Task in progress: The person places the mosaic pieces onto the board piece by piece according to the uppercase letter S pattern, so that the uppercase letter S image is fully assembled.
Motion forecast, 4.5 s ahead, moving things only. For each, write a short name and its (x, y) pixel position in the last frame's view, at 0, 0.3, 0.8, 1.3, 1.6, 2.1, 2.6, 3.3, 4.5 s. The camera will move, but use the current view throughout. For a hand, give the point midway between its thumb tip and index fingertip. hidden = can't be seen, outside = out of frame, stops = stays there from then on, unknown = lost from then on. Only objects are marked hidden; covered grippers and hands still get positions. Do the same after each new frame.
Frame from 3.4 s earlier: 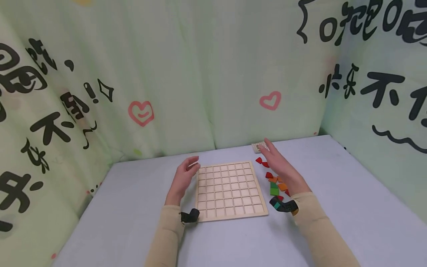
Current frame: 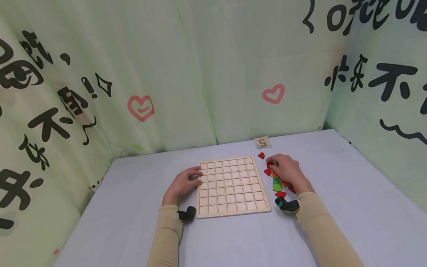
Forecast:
red quarter-circle piece: (270, 165) (268, 165) (267, 164) (259, 159) (244, 165) (235, 167) stops
right hand: (273, 163) (273, 163) (270, 163) (261, 159) (247, 164) (237, 165) (238, 167) (238, 167) (274, 167)

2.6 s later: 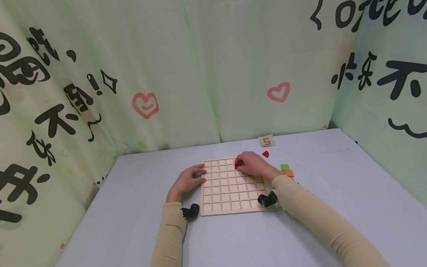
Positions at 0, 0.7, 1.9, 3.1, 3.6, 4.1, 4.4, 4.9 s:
orange square piece: hidden hidden hidden (274, 166) (273, 164) (272, 164) (272, 162) (267, 160)
right hand: (242, 166) (242, 166) (279, 166) (277, 167) (276, 166) (275, 164) (274, 162) (268, 160)

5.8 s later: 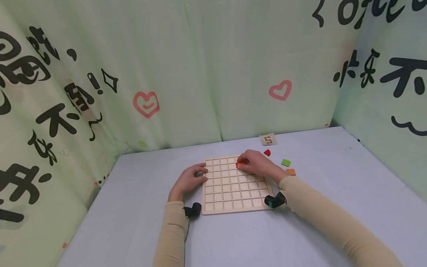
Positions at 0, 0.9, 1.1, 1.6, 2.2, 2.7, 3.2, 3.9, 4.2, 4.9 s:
orange square piece: (240, 165) (231, 166) stops
right hand: (243, 165) (235, 165) (235, 165) (235, 165) (258, 150) (272, 151) (271, 150) (268, 152) stops

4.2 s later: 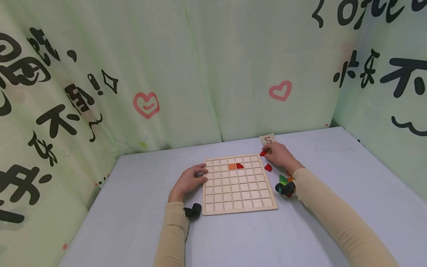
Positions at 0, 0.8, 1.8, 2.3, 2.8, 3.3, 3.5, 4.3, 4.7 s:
red quarter-circle piece: (264, 154) (263, 154) (229, 165) (224, 167) stops
right hand: (269, 152) (267, 152) (233, 164) (228, 166) (229, 167) (229, 167) (230, 167) (239, 160) (260, 157)

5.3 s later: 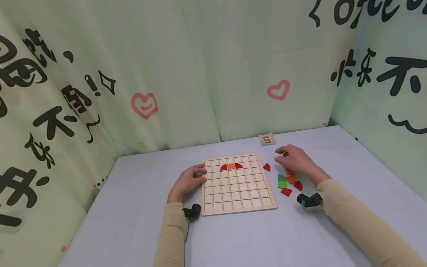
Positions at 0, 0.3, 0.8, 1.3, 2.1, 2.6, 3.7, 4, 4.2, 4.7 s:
light green square piece: (285, 161) (285, 160) (282, 162) (279, 161) (277, 161) (254, 163) (226, 172) stops
right hand: (279, 156) (285, 160) (284, 161) (282, 160) (278, 160) (258, 162) (230, 172) stops

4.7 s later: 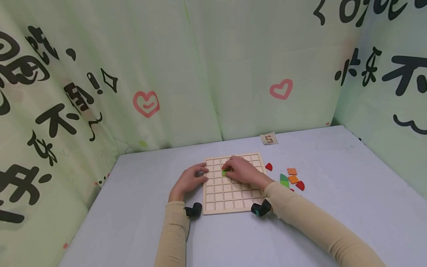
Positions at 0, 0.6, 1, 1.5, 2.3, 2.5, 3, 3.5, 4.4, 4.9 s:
light green square piece: (285, 183) (285, 183) (285, 183) (285, 183) (285, 183) (285, 183) (284, 184) (280, 180) (277, 177) (277, 177)
right hand: (230, 171) (231, 171) (242, 168) (266, 163) (277, 167) (279, 172) (288, 183) (284, 179) (283, 173) (283, 173)

